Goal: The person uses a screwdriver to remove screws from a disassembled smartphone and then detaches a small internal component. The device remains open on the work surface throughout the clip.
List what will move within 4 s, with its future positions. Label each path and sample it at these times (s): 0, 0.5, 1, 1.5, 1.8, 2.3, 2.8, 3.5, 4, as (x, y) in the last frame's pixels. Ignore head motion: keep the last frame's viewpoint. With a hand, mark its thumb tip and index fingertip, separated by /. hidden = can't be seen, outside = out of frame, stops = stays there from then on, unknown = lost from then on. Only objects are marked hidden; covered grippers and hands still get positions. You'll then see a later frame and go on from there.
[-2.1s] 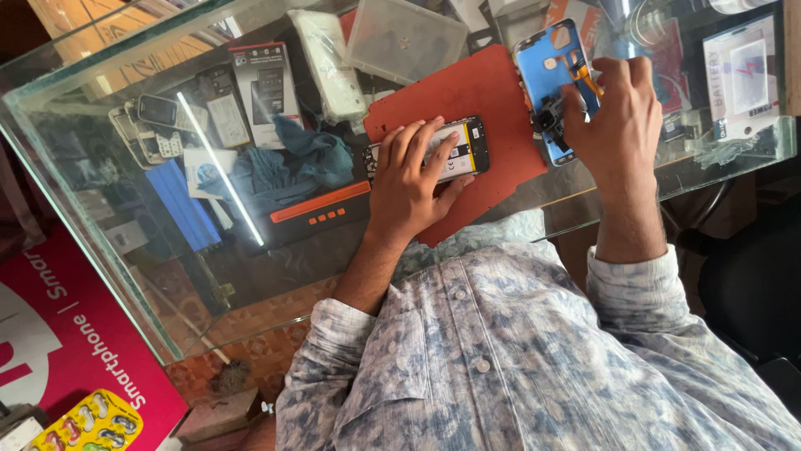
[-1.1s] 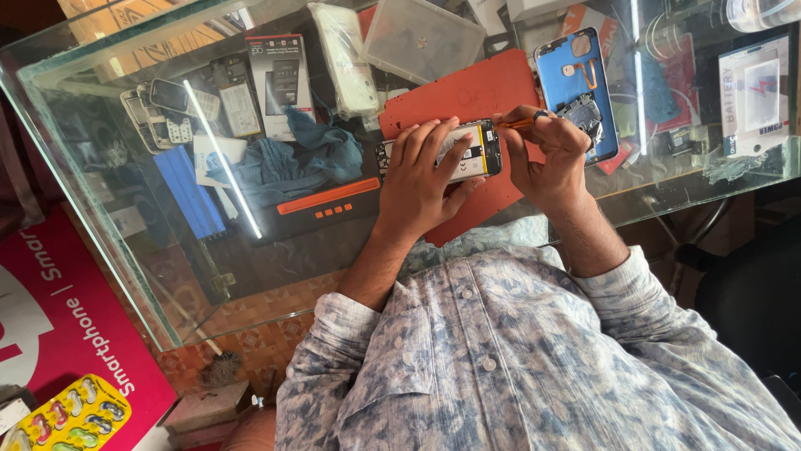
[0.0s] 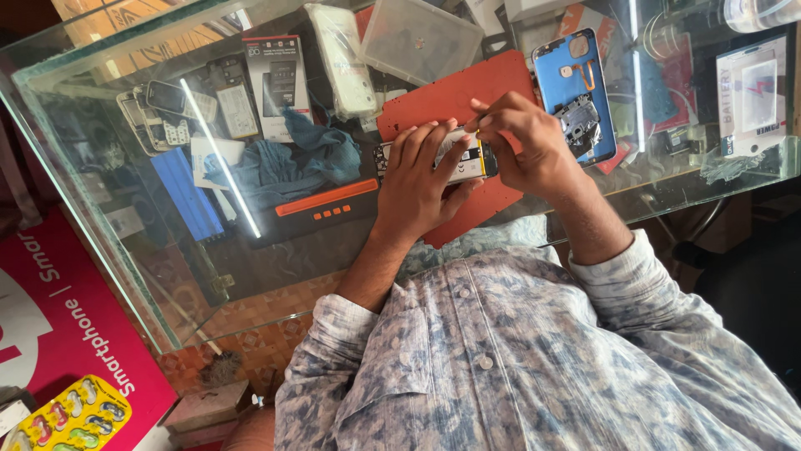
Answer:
orange precision screwdriver: (479, 125) (491, 122) (502, 119) (498, 119) (498, 121) (504, 113) (523, 109) (500, 122) (517, 106)
left hand: (481, 181)/(466, 134) (478, 179)/(466, 131) (485, 188)/(480, 138) (486, 185)/(482, 142) (485, 186)/(481, 143) (485, 185)/(486, 138) (483, 183)/(485, 137) (476, 163)/(470, 129) (478, 163)/(480, 129)
right hand: (487, 132)/(484, 121) (486, 141)/(489, 132) (489, 120)/(523, 92) (487, 145)/(509, 108) (490, 143)/(511, 112) (491, 125)/(518, 85) (515, 116)/(550, 87) (500, 138)/(520, 125) (500, 108)/(534, 79)

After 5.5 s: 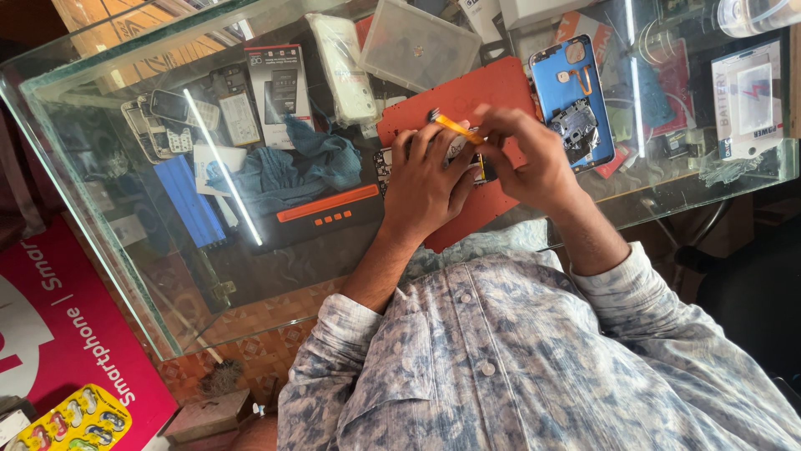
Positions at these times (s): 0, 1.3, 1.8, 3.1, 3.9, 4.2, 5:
orange precision screwdriver: (459, 129) (516, 110) (505, 115) (576, 92) (532, 119) (595, 87) (542, 124)
left hand: (479, 168)/(475, 138) (477, 171)/(480, 136) (476, 167)/(471, 132) (475, 167)/(472, 131) (475, 167)/(470, 130) (475, 168)/(470, 129) (499, 190)/(470, 120)
right hand: (484, 148)/(485, 126) (506, 123)/(545, 93) (505, 135)/(524, 114) (562, 100)/(571, 87) (514, 130)/(525, 107) (577, 91)/(586, 83) (532, 141)/(584, 90)

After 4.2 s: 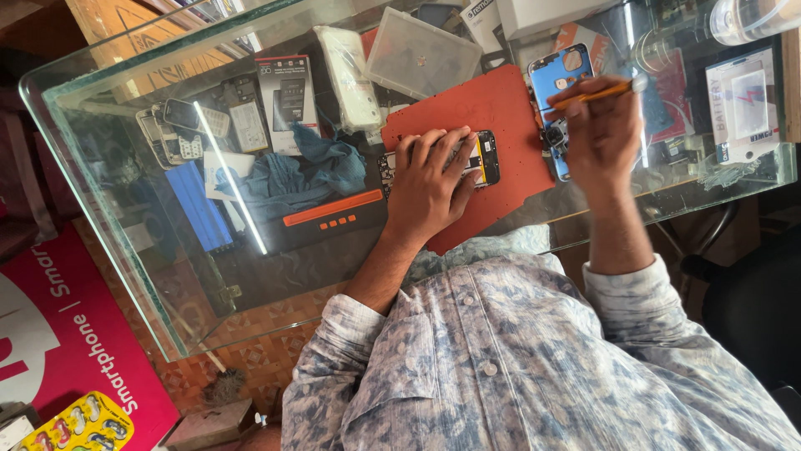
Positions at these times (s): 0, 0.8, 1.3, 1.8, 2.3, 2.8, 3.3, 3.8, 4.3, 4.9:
orange precision screwdriver: (593, 95) (541, 131) (537, 140) (523, 141) (516, 138) (497, 141) (490, 191) (494, 209) (573, 134) (527, 135)
left hand: (477, 173)/(471, 135) (500, 195)/(472, 127) (492, 189)/(480, 133) (491, 184)/(477, 134) (490, 186)/(475, 136) (493, 188)/(476, 135) (483, 174)/(475, 135) (493, 180)/(476, 135) (493, 186)/(475, 132) (491, 190)/(472, 135)
right hand: (576, 99)/(585, 91) (532, 147)/(582, 97) (522, 149)/(566, 132) (515, 147)/(547, 137) (506, 145)/(537, 122) (509, 152)/(519, 136) (499, 166)/(499, 136) (509, 198)/(494, 180) (530, 161)/(551, 127) (515, 141)/(546, 101)

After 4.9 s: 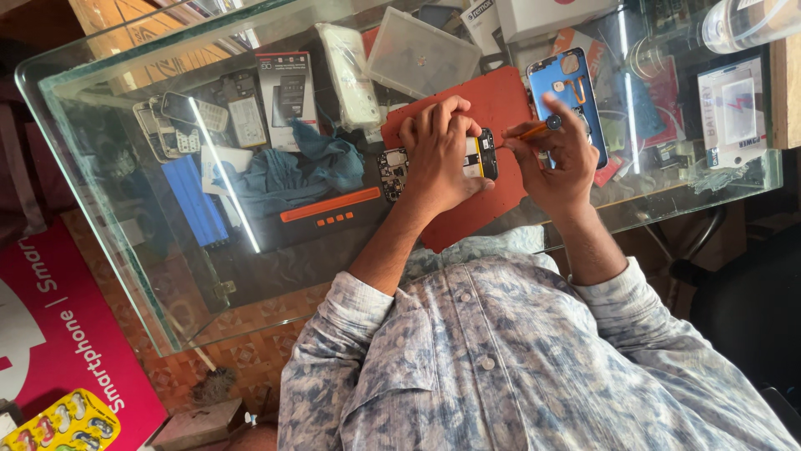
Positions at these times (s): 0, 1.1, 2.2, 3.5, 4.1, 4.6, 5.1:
orange precision screwdriver: (528, 134) (523, 138) (518, 131) (520, 142) (502, 168) (503, 161) (533, 139)
left hand: (491, 188)/(474, 133) (492, 186)/(475, 134) (492, 185)/(478, 132) (492, 183)/(476, 131) (490, 171)/(476, 128) (490, 181)/(474, 132) (489, 184)/(474, 131)
right hand: (516, 140)/(548, 101) (512, 141)/(542, 128) (514, 139)/(545, 112) (507, 155)/(549, 127) (480, 175)/(515, 160) (492, 164)/(525, 146) (524, 146)/(559, 128)

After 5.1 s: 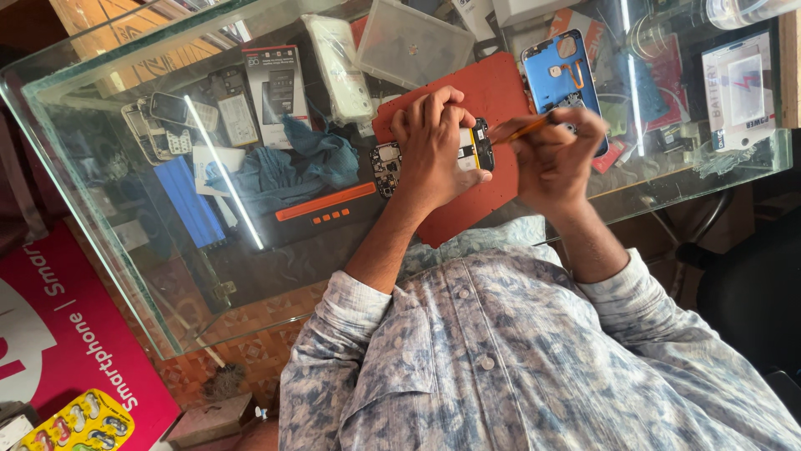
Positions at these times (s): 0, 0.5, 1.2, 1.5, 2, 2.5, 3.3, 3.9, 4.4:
orange precision screwdriver: (527, 129) (603, 74) (520, 137) (516, 138) (502, 142) (507, 139) (511, 140) (579, 92) (611, 81)
right hand: (518, 136)/(553, 118) (591, 73)/(609, 63) (516, 147)/(550, 130) (511, 144)/(540, 132) (484, 160)/(515, 137) (513, 144)/(529, 134) (488, 156)/(537, 122) (559, 99)/(617, 61) (595, 88)/(615, 70)

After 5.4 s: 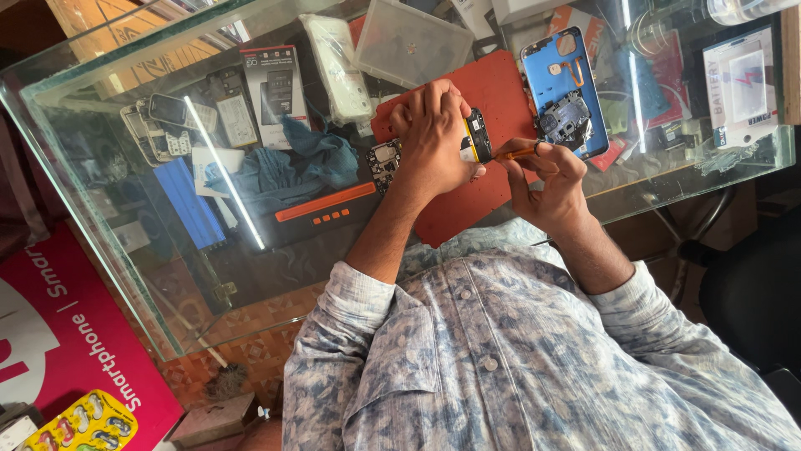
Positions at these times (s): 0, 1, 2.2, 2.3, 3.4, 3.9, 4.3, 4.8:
orange precision screwdriver: (516, 153) (513, 151) (530, 138) (546, 123) (611, 71) (595, 85) (549, 119) (516, 148)
right hand: (509, 160)/(542, 144) (499, 152)/(530, 127) (525, 144)/(557, 121) (533, 134)/(583, 102) (595, 74)/(611, 70) (584, 85)/(595, 84) (534, 124)/(551, 104) (503, 160)/(542, 135)

